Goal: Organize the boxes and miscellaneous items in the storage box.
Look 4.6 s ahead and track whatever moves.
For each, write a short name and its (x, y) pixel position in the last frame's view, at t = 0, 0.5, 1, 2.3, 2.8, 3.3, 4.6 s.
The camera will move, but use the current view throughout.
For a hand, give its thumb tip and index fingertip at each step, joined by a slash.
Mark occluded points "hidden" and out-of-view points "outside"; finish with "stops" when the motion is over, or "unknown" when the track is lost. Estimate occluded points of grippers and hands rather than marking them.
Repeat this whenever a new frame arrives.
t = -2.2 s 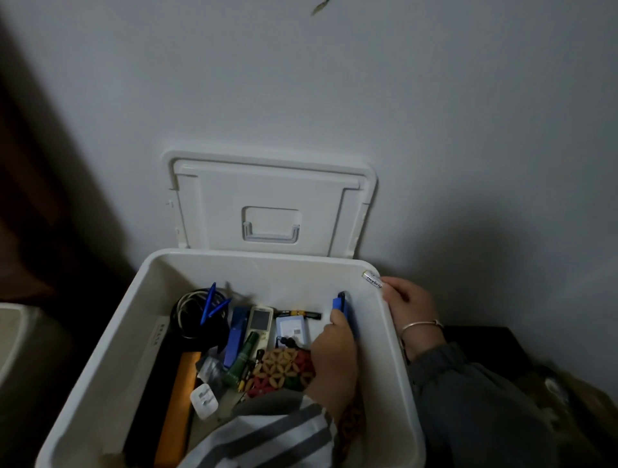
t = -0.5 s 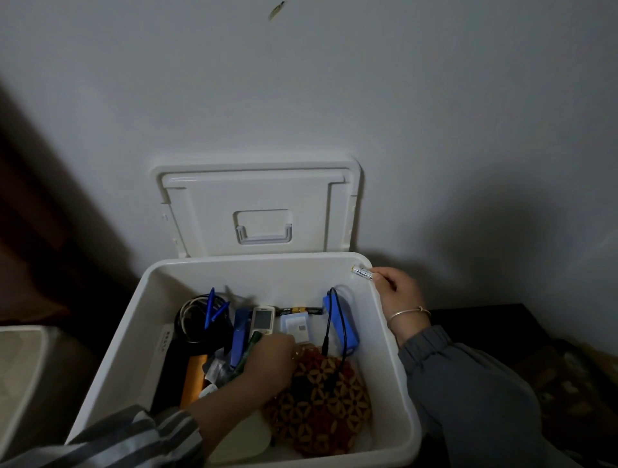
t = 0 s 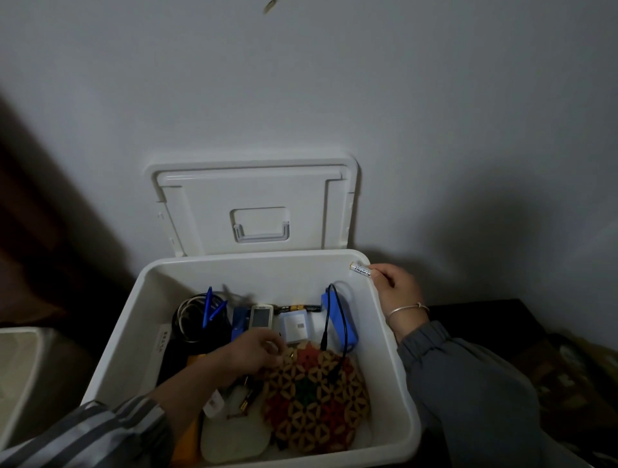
small pale blue box: (295, 326) (295, 326) (300, 326) (304, 417) stops
left hand: (278, 358)/(287, 352) (303, 359)/(307, 357) (299, 342)/(291, 305) (288, 349)/(281, 346) (297, 341)/(287, 339) (311, 336)/(308, 333) (277, 337)/(281, 325)

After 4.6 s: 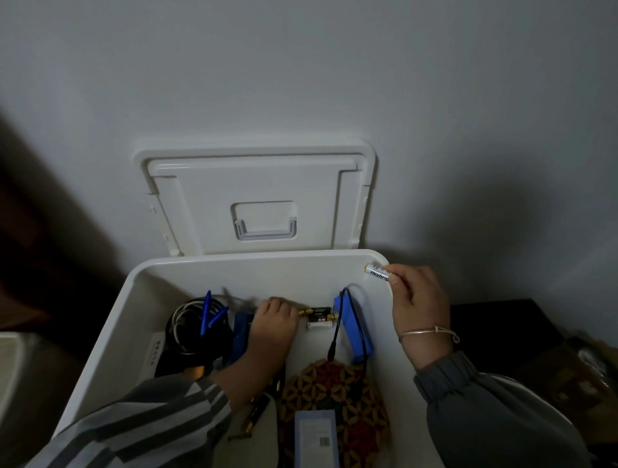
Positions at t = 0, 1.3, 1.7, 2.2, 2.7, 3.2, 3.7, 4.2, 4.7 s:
blue device with black cable: (354, 326) (354, 326) (354, 326) (354, 326) (354, 326) (354, 326) (352, 311) (355, 332) (356, 329)
white battery: (378, 272) (379, 272) (376, 274) (373, 277) (348, 275) (258, 335) (232, 351) (279, 362) (306, 360)
black and gold battery: (255, 414) (255, 414) (258, 404) (261, 389) (266, 373) (251, 319) (239, 341) (285, 342) (304, 346)
black and gold battery: hidden hidden hidden hidden (271, 369) (257, 354) (242, 338) hidden hidden
black and gold battery: (318, 311) (331, 312) stops
left hand: (281, 345)/(286, 332) (318, 327)/(325, 302) (280, 405)/(265, 364) (240, 407)/(253, 386) (262, 353)/(267, 360) (265, 308)/(273, 312) (232, 313)/(251, 334) (289, 341)/(300, 342) (335, 346)/(339, 334)
right hand: (393, 273)/(387, 266) (395, 274)/(388, 267) (393, 275)/(386, 268) (391, 276)/(384, 271) (364, 275)/(355, 269) (255, 343)/(254, 322) (338, 381)/(338, 351) (370, 368)/(387, 350) (363, 349)/(378, 346)

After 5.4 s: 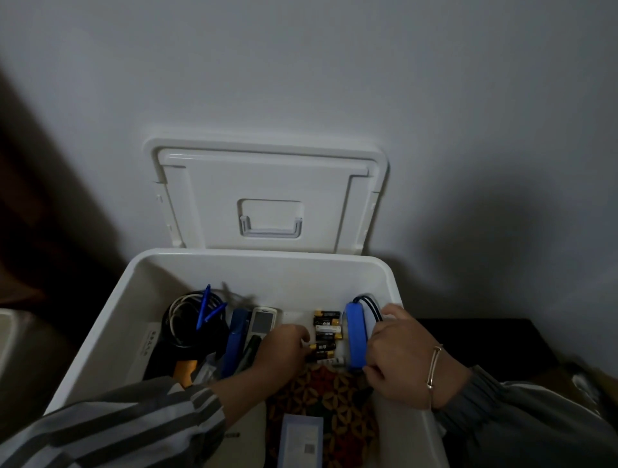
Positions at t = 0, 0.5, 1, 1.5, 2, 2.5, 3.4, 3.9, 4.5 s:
white battery: hidden hidden hidden hidden hidden hidden hidden (272, 329) (336, 316)
left hand: (309, 338)/(309, 331) (309, 349)/(309, 350) (311, 342)/(305, 344) (291, 330)/(295, 321) (267, 369)/(273, 348) (272, 376)/(277, 358) (271, 367)/(266, 363) (286, 337)/(277, 340) (340, 320)/(340, 310)

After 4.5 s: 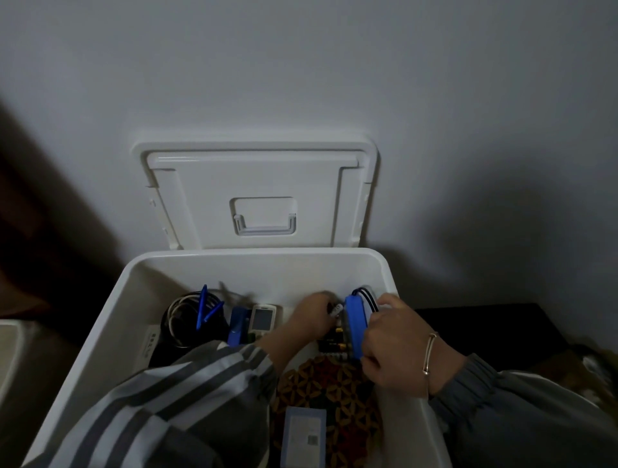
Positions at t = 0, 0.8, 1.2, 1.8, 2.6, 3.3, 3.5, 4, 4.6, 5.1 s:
small pale blue box: (304, 438) (304, 438) (304, 438) (304, 438) (304, 438) (304, 438) (304, 438) (304, 438) (304, 438) (307, 402)
small green bottle: (253, 344) (253, 344) (253, 344) (253, 344) (253, 344) (242, 380) (256, 371) (294, 330) (308, 332) (308, 332)
left hand: (339, 313)/(340, 303) (335, 305)/(336, 296) (331, 312)/(340, 296) (320, 321)/(330, 308) (245, 347)/(256, 335) (231, 361)/(256, 350) (233, 357)/(264, 347) (301, 335)/(290, 340) (327, 375)/(324, 350) (298, 436)/(310, 372)
right hand: (355, 346)/(373, 345) (355, 347)/(373, 350) (355, 345)/(369, 347) (356, 344)/(372, 346) (362, 348)/(382, 356) (354, 348)/(378, 356) (354, 348)/(378, 356) (354, 346)/(377, 353) (355, 347)/(376, 350) (348, 343)/(361, 349)

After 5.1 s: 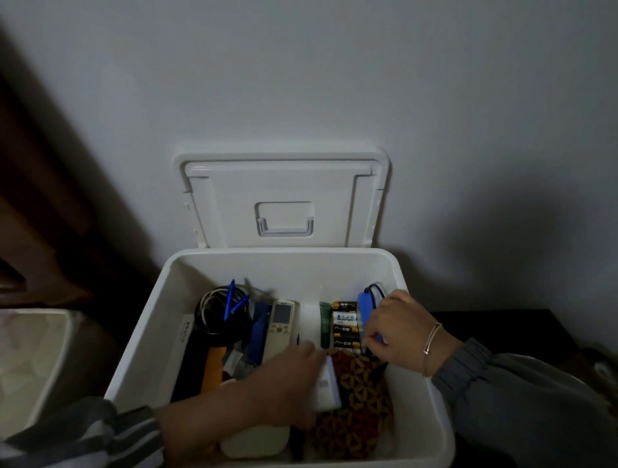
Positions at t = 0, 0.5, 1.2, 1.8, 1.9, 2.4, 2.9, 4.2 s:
small pale blue box: (324, 385) (232, 331) (285, 326) (315, 326) (316, 326) (310, 319) stops
black comb: hidden (294, 372) (340, 299) (364, 279) (363, 280) (362, 285) stops
white plug charger: (230, 401) (230, 401) (230, 401) (230, 401) (230, 401) (230, 401) (234, 403) (310, 345)
left hand: (317, 414)/(327, 359) (241, 356)/(223, 297) (277, 341)/(282, 295) (306, 331)/(313, 307) (297, 355)/(309, 328) (293, 324)/(306, 304) (238, 422)/(240, 355) (292, 358)/(303, 323)
right hand: (362, 332)/(374, 339) (289, 344)/(305, 346) (371, 259)/(371, 275) (409, 272)/(404, 281) (408, 272)/(403, 283) (405, 271)/(399, 282) stops

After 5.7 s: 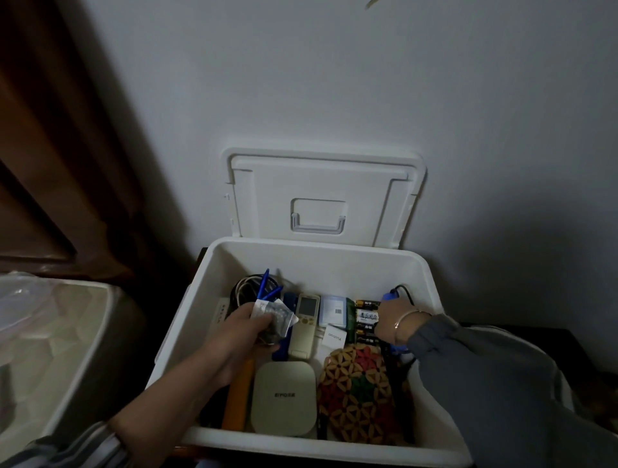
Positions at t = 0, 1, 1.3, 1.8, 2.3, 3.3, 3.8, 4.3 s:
black comb: (399, 381) hidden hidden hidden (383, 392) stops
small clear plastic packet: (273, 320) (278, 421) (270, 420) (268, 419) (278, 387) (274, 391) hidden hidden
black and gold battery: hidden (320, 424) (320, 424) (320, 424) (321, 354) (331, 324) (368, 327) (372, 321)
left hand: (270, 317)/(279, 311) (278, 418)/(299, 394) (272, 413)/(294, 389) (264, 407)/(293, 388) (279, 376)/(274, 380) (326, 321)/(324, 320) (357, 331)/(359, 327) (360, 315)/(369, 297)
right hand: (378, 321)/(385, 330) (336, 400)/(322, 405) (321, 406)/(317, 397) (316, 414)/(310, 396) (326, 354)/(332, 341) (379, 350)/(352, 328) (399, 341)/(400, 342) (398, 340)/(399, 343)

